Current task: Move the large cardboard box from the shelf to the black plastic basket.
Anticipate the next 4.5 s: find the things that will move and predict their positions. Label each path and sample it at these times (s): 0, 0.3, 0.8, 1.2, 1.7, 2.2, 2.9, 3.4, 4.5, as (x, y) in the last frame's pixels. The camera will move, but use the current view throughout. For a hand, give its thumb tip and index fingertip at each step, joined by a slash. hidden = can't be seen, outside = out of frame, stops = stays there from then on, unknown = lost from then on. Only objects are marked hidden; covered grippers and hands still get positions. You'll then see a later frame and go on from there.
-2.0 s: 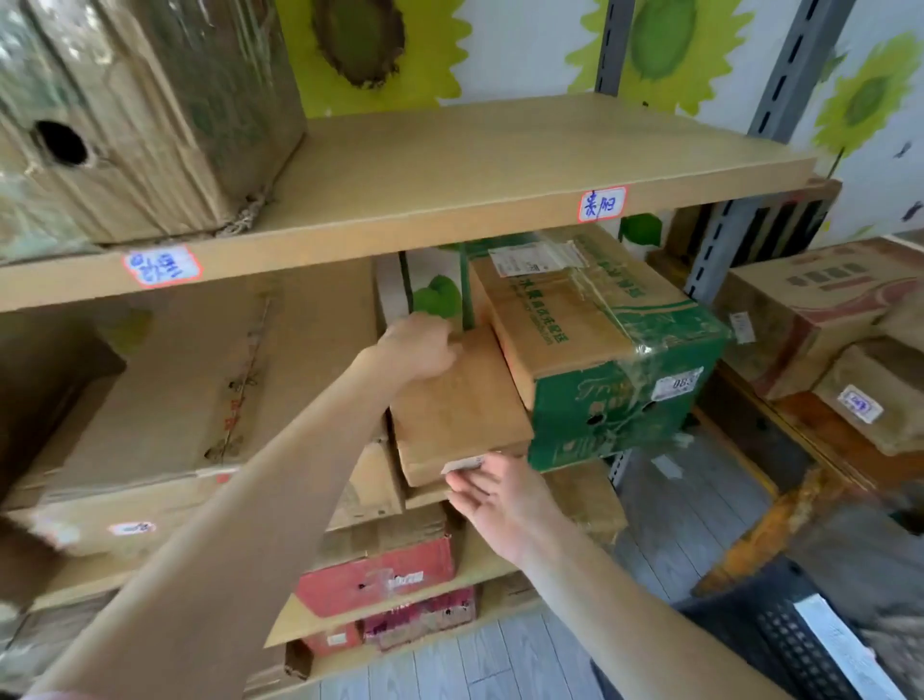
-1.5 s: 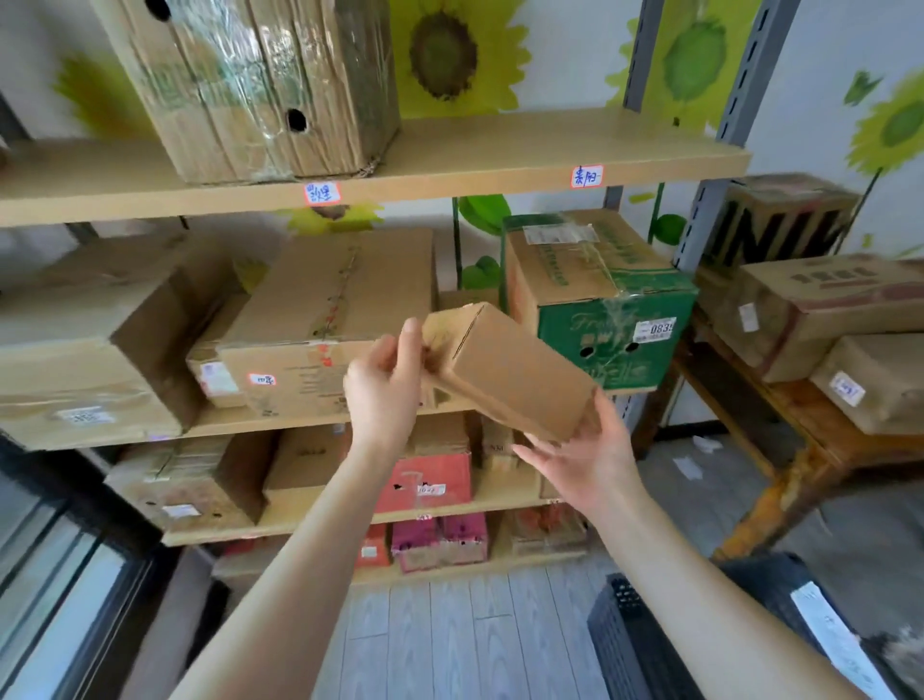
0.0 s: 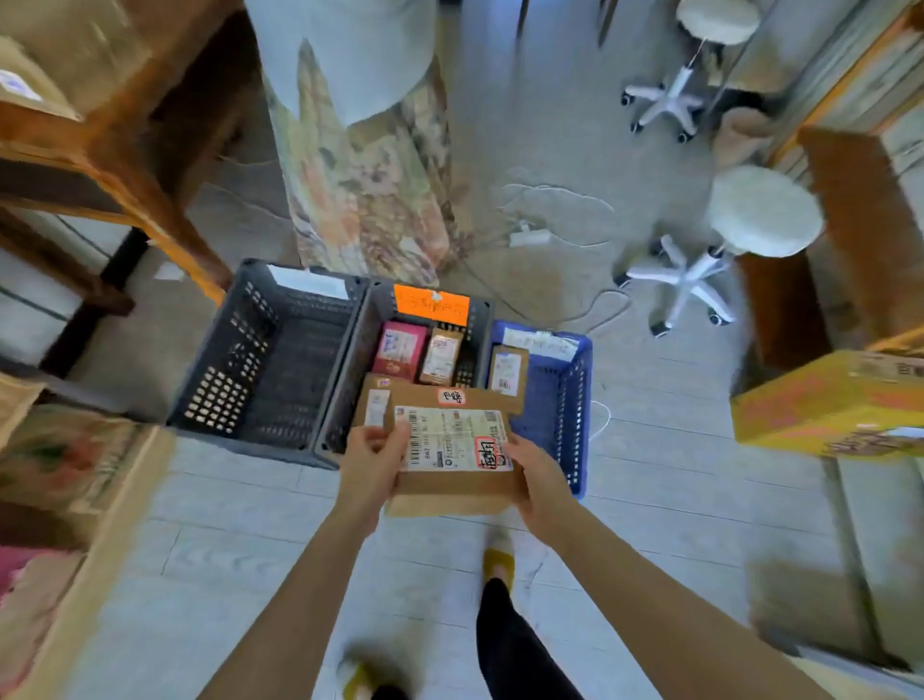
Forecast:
small brown cardboard box: (450, 450) (538, 420) (518, 436) (502, 448) (488, 420) hidden hidden hidden hidden
left hand: (408, 418)/(395, 432) (513, 403)/(499, 405) (500, 439)/(492, 440) (493, 446)/(487, 450) (444, 405)/(451, 419) outside unknown
right hand: (498, 454)/(486, 441) (576, 431)/(566, 429) (542, 444)/(537, 444) (520, 458)/(515, 459) (484, 390)/(487, 392) outside unknown

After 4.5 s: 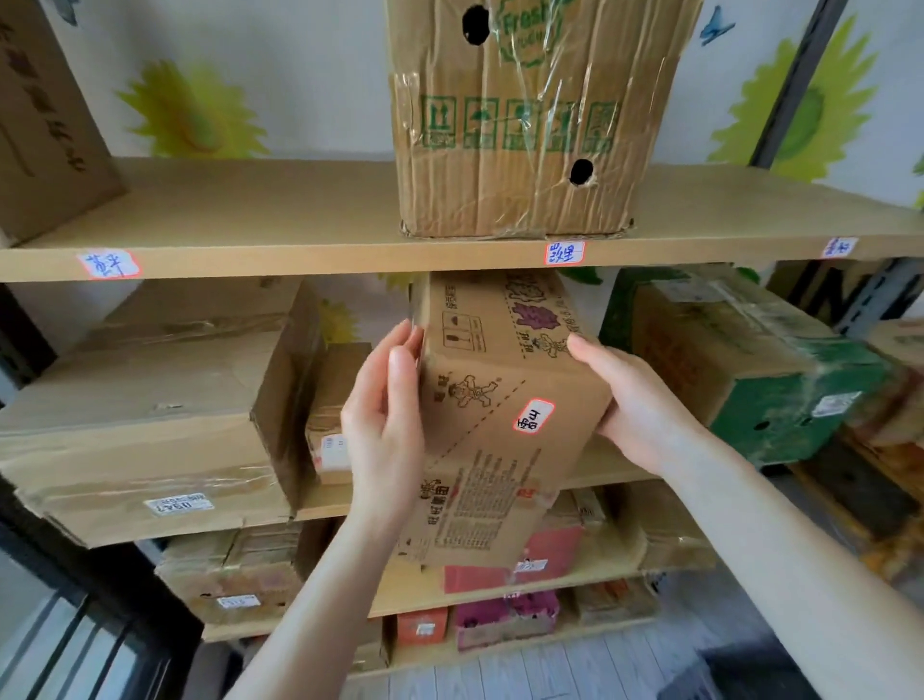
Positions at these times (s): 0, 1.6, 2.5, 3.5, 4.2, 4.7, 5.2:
large cardboard box with black printed characters: (498, 404) (596, 572) outside outside outside outside outside
left hand: (408, 347)/(413, 319) outside/(438, 621) outside/(830, 695) (811, 636)/(797, 635) (804, 682)/(786, 663) outside outside/(814, 696)
right hand: (562, 338)/(543, 338) (769, 599)/(739, 591) outside outside outside outside outside

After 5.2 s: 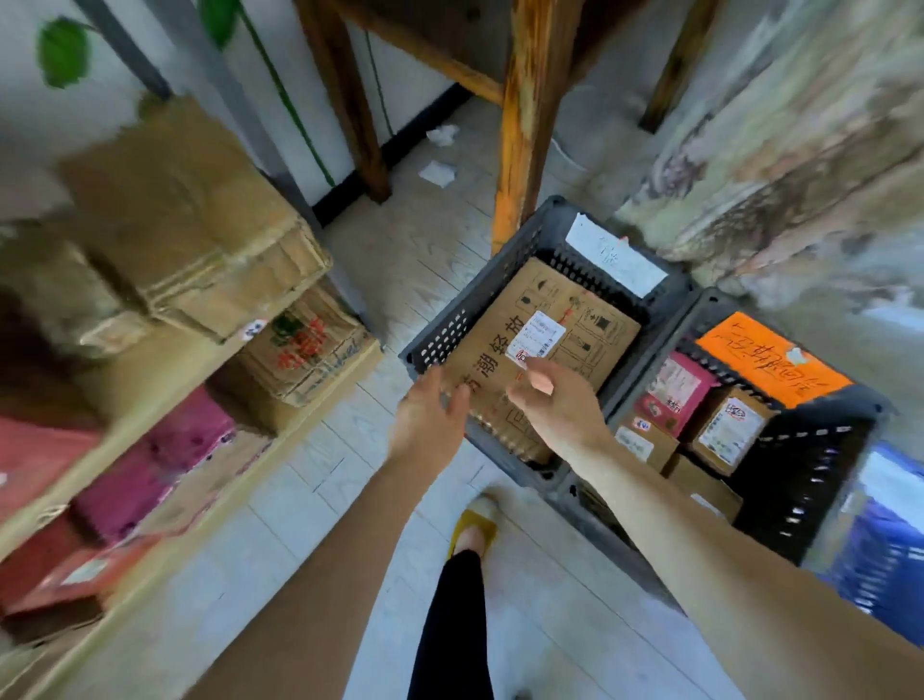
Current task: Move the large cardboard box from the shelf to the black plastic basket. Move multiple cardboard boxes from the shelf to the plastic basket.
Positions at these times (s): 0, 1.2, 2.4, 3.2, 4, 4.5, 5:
small cardboard box wrapped in printed tape: hidden hidden hidden outside (741, 514) hidden hidden

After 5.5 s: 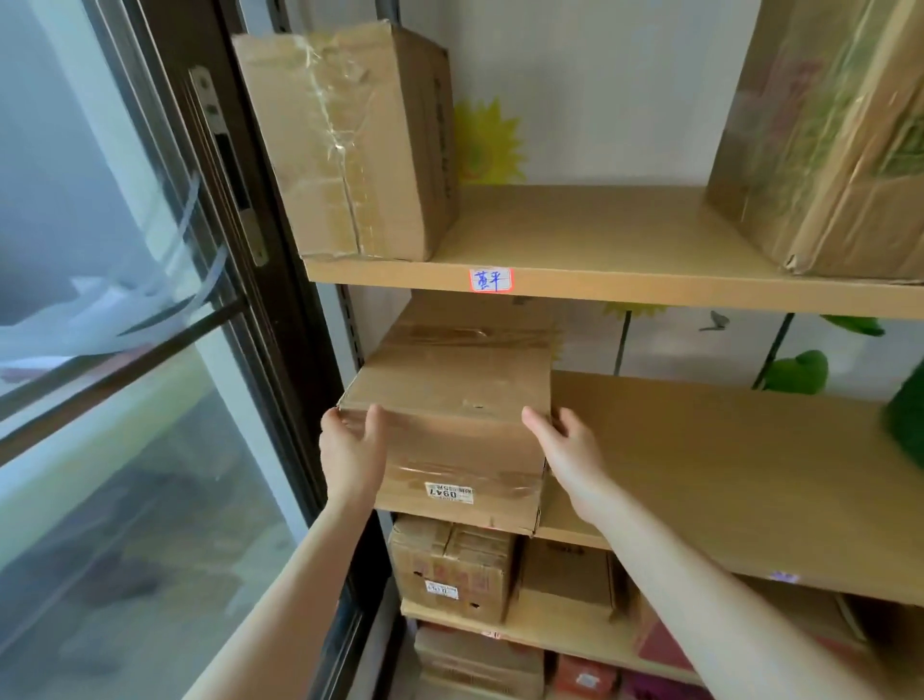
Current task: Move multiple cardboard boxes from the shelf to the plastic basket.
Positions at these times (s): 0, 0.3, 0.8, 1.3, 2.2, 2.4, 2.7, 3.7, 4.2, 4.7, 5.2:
large cardboard box labeled 0947: (459, 411) (489, 418) (533, 438) (541, 448) (462, 395) (460, 406) stops
cardboard box with purple print labeled 0151: (452, 567) (452, 567) (452, 567) (452, 567) (452, 567) (452, 567) (464, 581) outside outside outside outside
left hand: (376, 404)/(355, 407) (422, 378)/(403, 349) (420, 403)/(442, 413) (590, 465)/(588, 426) (368, 382)/(380, 392) (327, 479)/(347, 477) (388, 523)/(395, 534) outside outside outside outside
right hand: (527, 403)/(550, 398) (588, 456)/(588, 446) (630, 361)/(597, 377) (702, 502)/(677, 482) (546, 421)/(528, 432) (569, 495)/(555, 492) (506, 548)/(506, 553) outside outside outside outside

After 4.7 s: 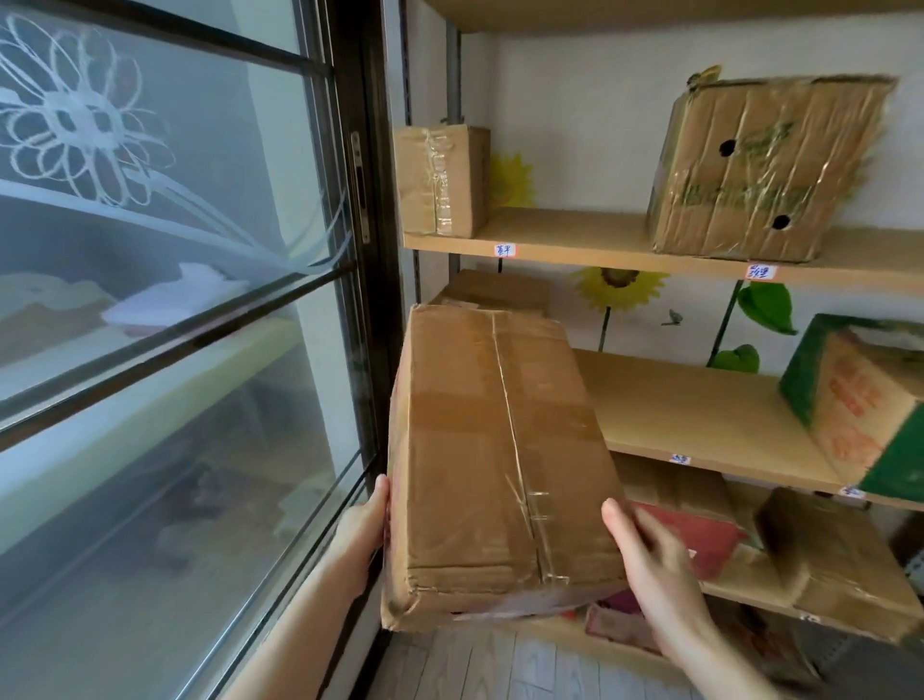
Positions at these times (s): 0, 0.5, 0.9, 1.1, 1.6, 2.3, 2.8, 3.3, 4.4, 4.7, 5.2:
cardboard box with purple print labeled 0151: (498, 462) (488, 419) (519, 429) (528, 425) (514, 489) (462, 528) (459, 472) stops
flat brown cardboard box with black logo: (544, 481) (544, 481) (544, 481) (544, 481) (544, 481) (544, 481) (544, 481) (544, 481) (552, 510) (550, 506) (536, 511)
left hand: (391, 469)/(406, 516) (385, 432)/(414, 450) (395, 424)/(425, 430) (437, 432)/(405, 402) (454, 497)/(447, 503) (423, 532)/(420, 536) (433, 457)/(429, 460) (445, 497)/(456, 505) (525, 525)/(525, 533) (562, 547)/(518, 513) (488, 539)/(481, 508)
right hand: (604, 501)/(607, 511) (615, 474)/(603, 447) (602, 439)/(571, 459) (649, 461)/(606, 467) (612, 552)/(592, 552) (514, 546)/(504, 547) (503, 459)/(507, 461) (525, 462)/(530, 470) (594, 535)/(603, 537) (571, 516)/(570, 514) (581, 520)/(570, 514)

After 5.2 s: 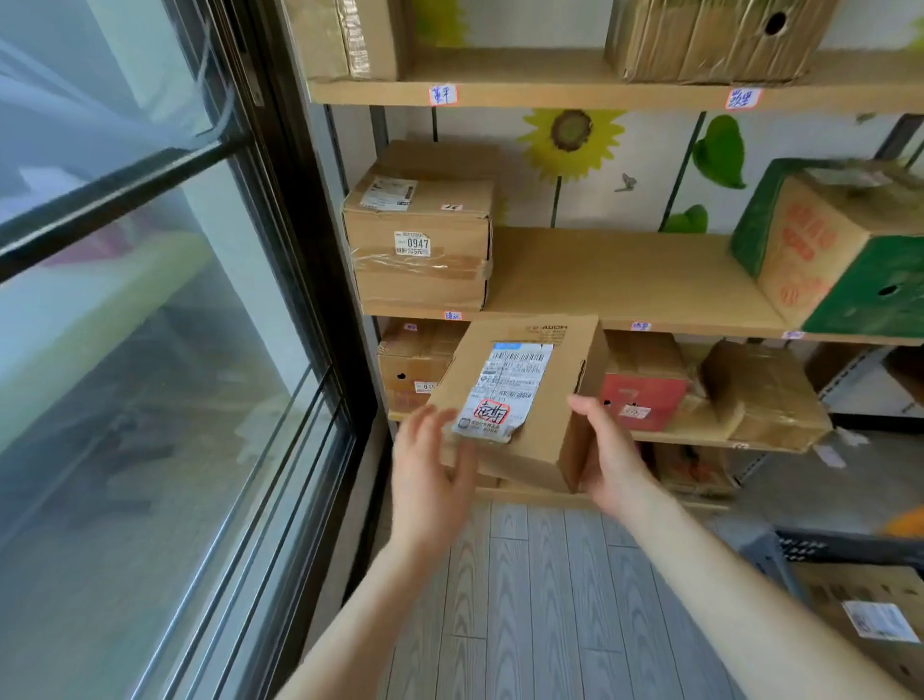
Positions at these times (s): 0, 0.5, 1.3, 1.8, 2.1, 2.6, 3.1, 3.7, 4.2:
flat brown cardboard box with black logo: (517, 397) (601, 441) outside outside outside outside outside outside hidden
left hand: (468, 433)/(455, 404) (520, 440)/(525, 445) outside outside outside outside outside outside (727, 398)/(728, 410)
right hand: (562, 399)/(550, 394) (651, 473)/(636, 475) outside outside outside outside outside outside (787, 410)/(777, 422)

